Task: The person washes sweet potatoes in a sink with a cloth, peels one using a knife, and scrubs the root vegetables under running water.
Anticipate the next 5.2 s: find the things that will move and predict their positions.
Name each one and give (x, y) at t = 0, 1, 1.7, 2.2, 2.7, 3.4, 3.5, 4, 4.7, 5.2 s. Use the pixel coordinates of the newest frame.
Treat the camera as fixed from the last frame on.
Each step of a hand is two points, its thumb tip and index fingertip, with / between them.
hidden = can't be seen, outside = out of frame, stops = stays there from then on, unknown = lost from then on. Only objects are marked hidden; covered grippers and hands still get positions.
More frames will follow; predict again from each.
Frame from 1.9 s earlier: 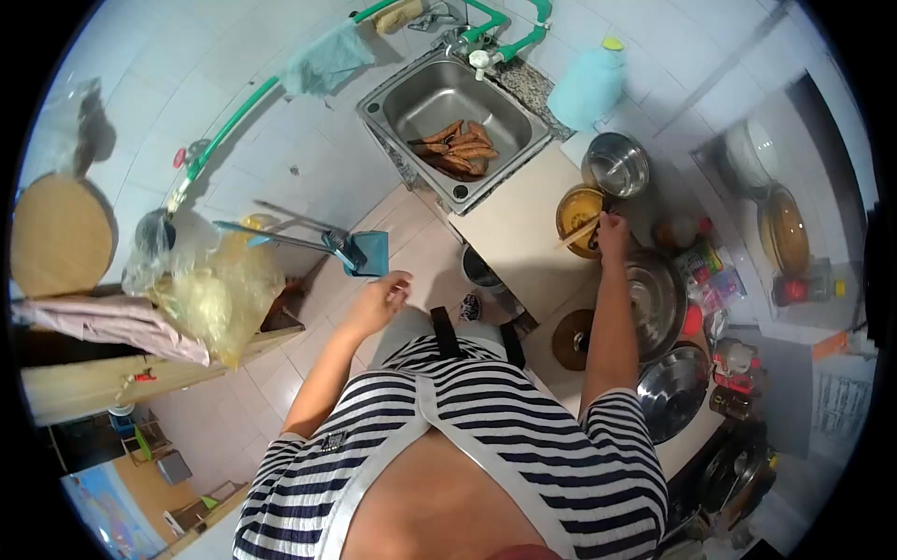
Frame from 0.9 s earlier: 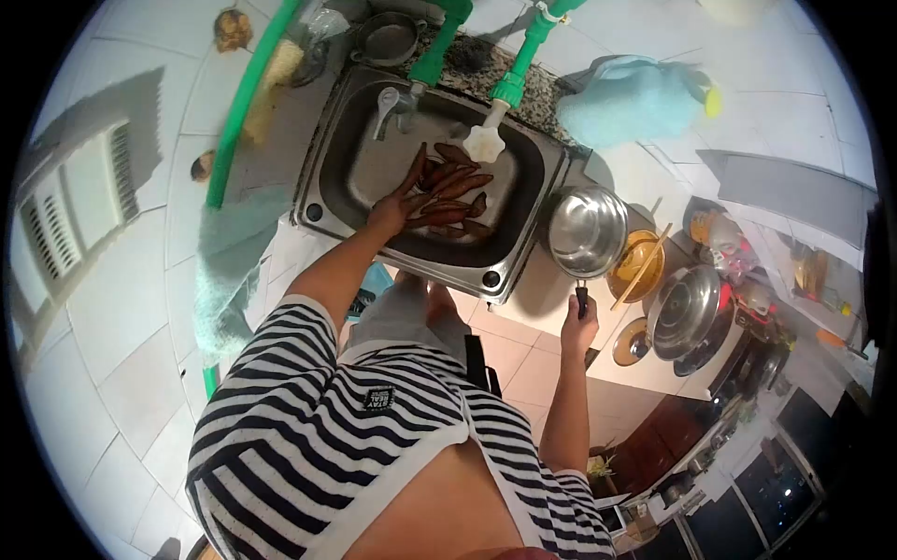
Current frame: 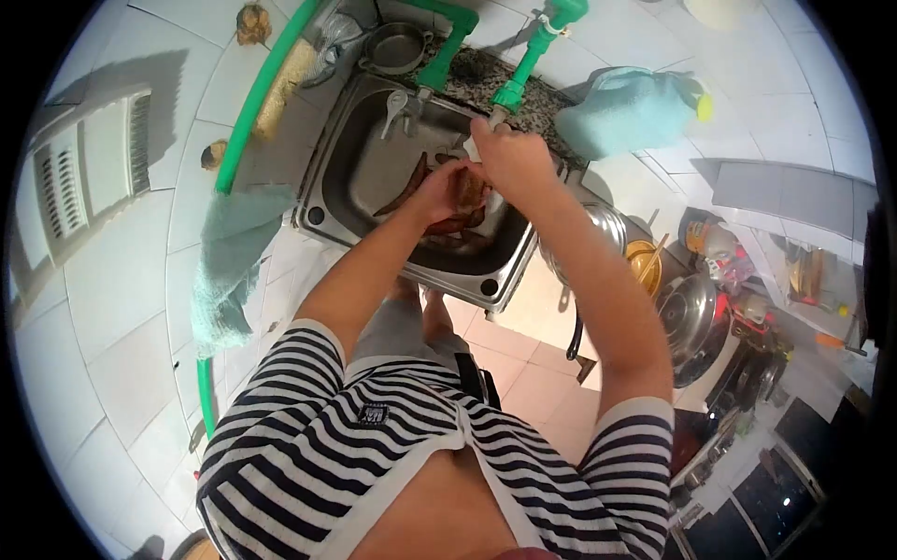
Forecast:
thick sweet potato: (467, 188) (468, 184) (483, 174) (480, 181) (464, 173) (461, 191) (458, 189) (457, 190) (475, 173) (471, 188)
left hand: (465, 158)/(480, 170) (483, 141)/(486, 152) (481, 130)/(486, 142) (468, 138)/(477, 145) (457, 150)/(462, 171) (479, 152)/(486, 165) (474, 152)/(481, 165) (471, 151)/(480, 163) (489, 151)/(485, 161) (490, 173)/(489, 181)
right hand: (469, 155)/(487, 128) (478, 171)/(489, 167) (476, 179)/(493, 165) (503, 179)/(485, 189) (492, 149)/(494, 154) (499, 165)/(495, 144) (497, 162)/(494, 144) (498, 163)/(495, 145) (472, 179)/(484, 170) (485, 170)/(461, 181)

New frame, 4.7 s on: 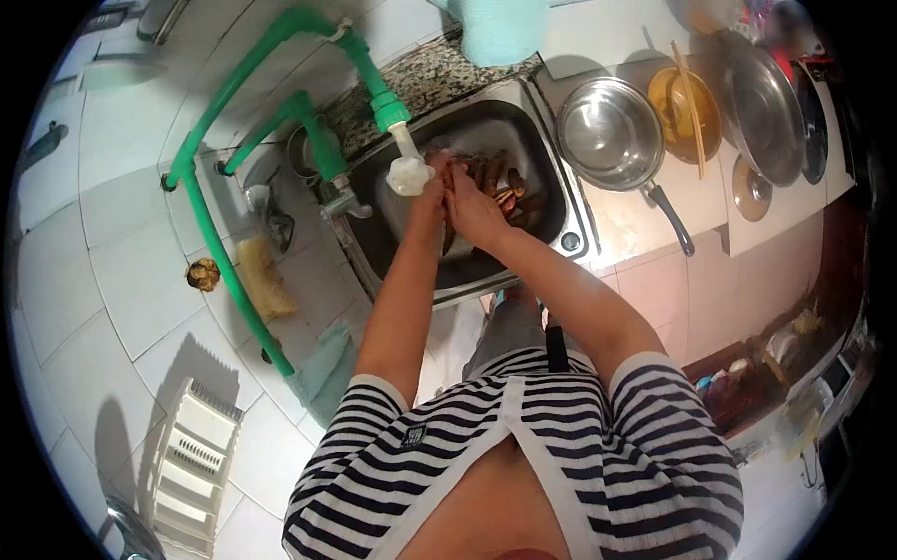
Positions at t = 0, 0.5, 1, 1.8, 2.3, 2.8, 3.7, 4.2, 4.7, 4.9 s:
thick sweet potato: (448, 179) (462, 190) (455, 182) (430, 197) (415, 207) (428, 200) (454, 190) (450, 197) stops
grey scrubbing cloth: (269, 217) (269, 217) (269, 217) (268, 201) (429, 260) (434, 163) (447, 140) (443, 161) (442, 164) (447, 178)
left hand: (440, 152)/(449, 158) (463, 163)/(471, 169) (440, 160)/(458, 158) (385, 212)/(405, 210) (401, 197)/(423, 197) (429, 161)/(445, 156) (431, 163)/(446, 169) (424, 157)/(442, 158) (414, 152)/(437, 155) (430, 158)/(454, 160)
right hand: (447, 190)/(454, 169) (456, 165)/(449, 193) (465, 170)/(454, 203) (273, 224)/(287, 217) (458, 272)/(467, 262) (440, 163)/(432, 145) (459, 137)/(456, 126) (454, 156)/(446, 136) (451, 159)/(446, 144) (455, 162)/(450, 146)

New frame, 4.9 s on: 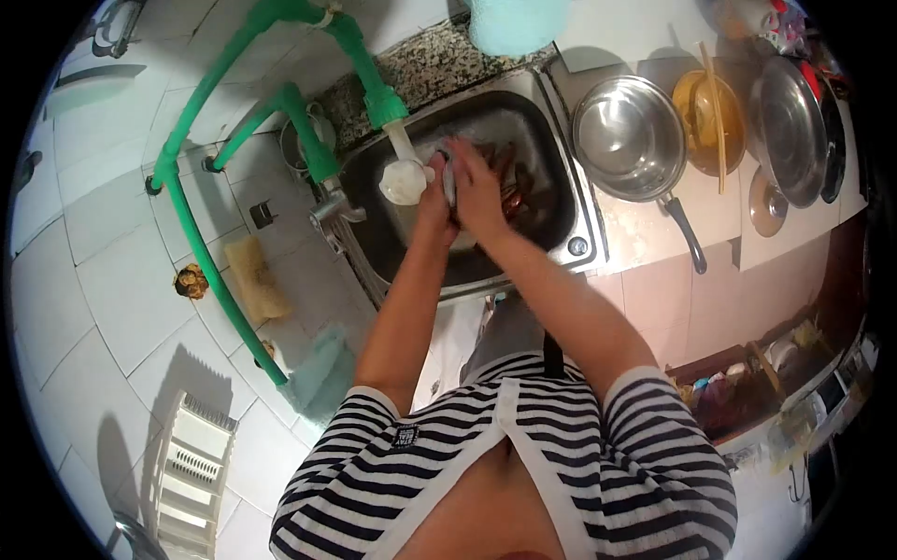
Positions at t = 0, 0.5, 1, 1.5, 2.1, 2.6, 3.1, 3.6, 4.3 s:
thick sweet potato: (449, 203) (457, 204) (445, 175) (455, 207) (445, 174) (460, 204) (455, 210) (441, 167) (437, 169)
grey scrubbing cloth: (448, 179) (446, 156) (450, 199) (453, 142) (444, 206) (459, 145) (444, 153) (438, 208) (438, 216)
left hand: (430, 156)/(457, 157) (427, 167)/(449, 165) (428, 157)/(442, 154) (428, 163)/(436, 162) (424, 154)/(437, 149) (437, 163)/(458, 164) (425, 157)/(445, 154) (422, 155)/(438, 154) (416, 150)/(433, 151)
right hand: (458, 162)/(452, 143) (456, 138)/(453, 125) (451, 173)/(457, 163) (437, 156)/(452, 153) (445, 184)/(460, 181) (457, 136)/(471, 136) (445, 149)/(460, 145) (438, 186)/(450, 180) (443, 180)/(456, 177)

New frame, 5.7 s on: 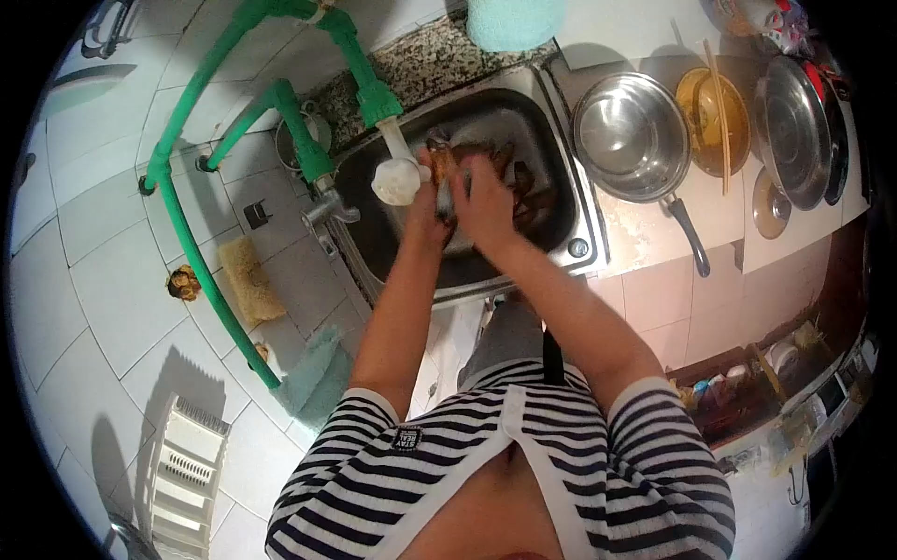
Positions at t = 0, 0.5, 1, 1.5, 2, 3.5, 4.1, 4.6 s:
thick sweet potato: (444, 171) (458, 211) (443, 183) (441, 184) (441, 174) hidden (462, 187) hidden
grey scrubbing cloth: (447, 196) (450, 174) (487, 209) (472, 199) (466, 189) (459, 186) (502, 207) (502, 207)
left hand: (420, 152)/(444, 151) (426, 152)/(451, 159) (410, 153)/(429, 153) (386, 167)/(403, 163) (396, 160)/(406, 162) (450, 165)/(458, 152) (439, 144)/(461, 156) (432, 154)/(454, 151)
right hand: (451, 173)/(467, 167) (456, 152)/(467, 149) (490, 185)/(496, 185) (480, 170)/(468, 169) (474, 155)/(464, 160) (450, 157)/(446, 144) (467, 180)/(465, 146) (403, 216)/(349, 196)

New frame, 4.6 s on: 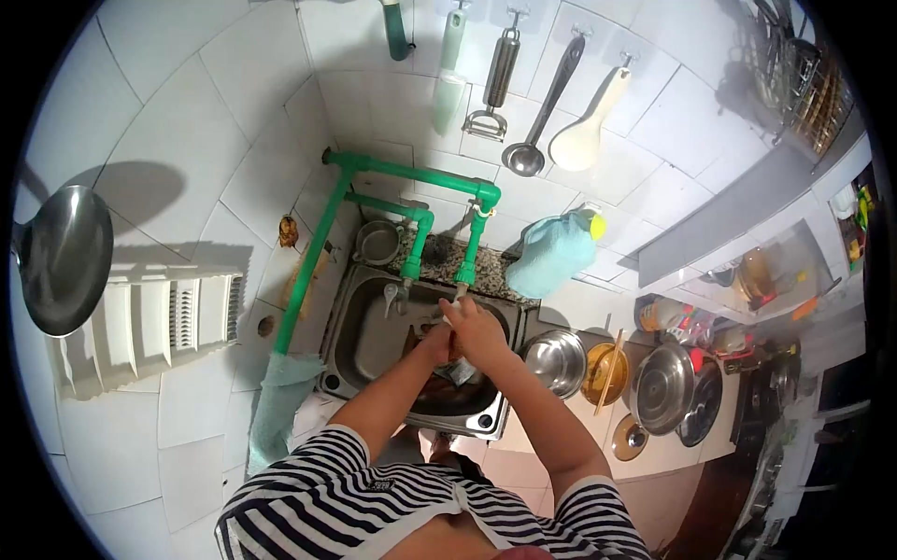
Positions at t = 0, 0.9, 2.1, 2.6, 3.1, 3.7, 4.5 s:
thick sweet potato: hidden hidden (422, 357) (407, 365) (369, 316) (449, 336) (533, 424)
knife with pale green handle: (453, 49) (453, 49) (450, 49) (434, 63) (439, 67) (530, 287) (595, 488)
pale green knife sheath: (444, 104) (444, 104) (443, 108) (432, 121) (433, 129) (469, 294) hidden
left hand: (461, 316)/(469, 322) (470, 307)/(474, 311) (438, 355)/(431, 348) (420, 371)/(416, 364) (375, 294)/(387, 273) (460, 355)/(466, 323) (530, 431)/(536, 416)
right hand: (458, 328)/(446, 301) (471, 307)/(476, 306) (443, 104)/(473, 97) (426, 83)/(425, 88) (428, 79)/(431, 82) (489, 299)/(499, 284) (570, 508)/(574, 493)

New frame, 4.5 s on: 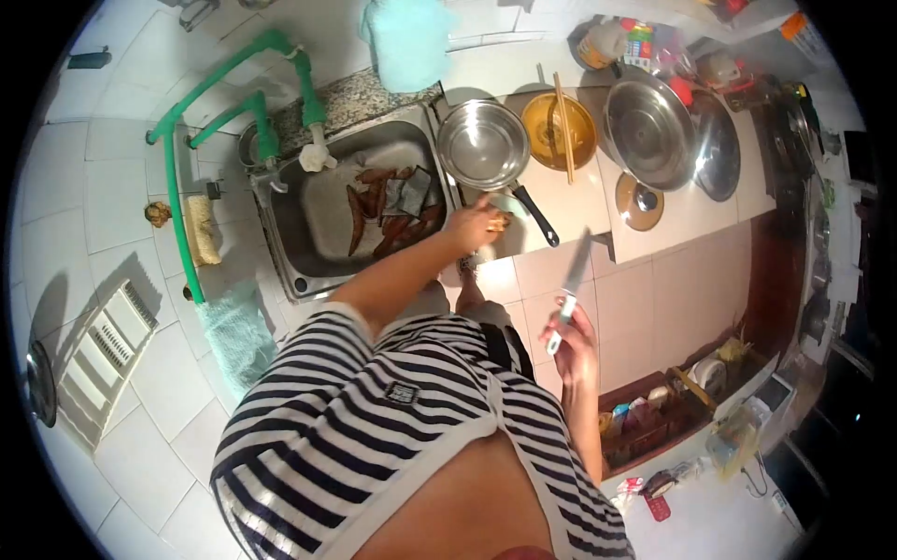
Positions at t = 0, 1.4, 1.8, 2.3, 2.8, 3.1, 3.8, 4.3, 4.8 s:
thick sweet potato: (495, 223) (308, 254) (304, 248) (322, 242) (312, 251) (318, 246) (296, 267) (316, 248) (326, 231)
knife with pale green handle: (570, 291) (314, 246) (345, 215) (314, 250) (352, 221) (304, 261) (378, 222) (323, 191) (322, 239)
left hand: (495, 233)/(494, 212) (319, 255)/(320, 263) (320, 256)/(311, 239) (339, 255)/(336, 243) (330, 256)/(315, 240) (339, 260)/(325, 236) (315, 277)/(315, 260) (301, 254)/(302, 233) (339, 241)/(326, 228)
right hand: (559, 323)/(560, 299) (342, 247)/(333, 238) (365, 225)/(363, 217) (358, 254)/(349, 245) (371, 233)/(370, 227) (353, 262)/(345, 253) (402, 235)/(403, 227) (333, 228)/(334, 228) (367, 239)/(359, 228)

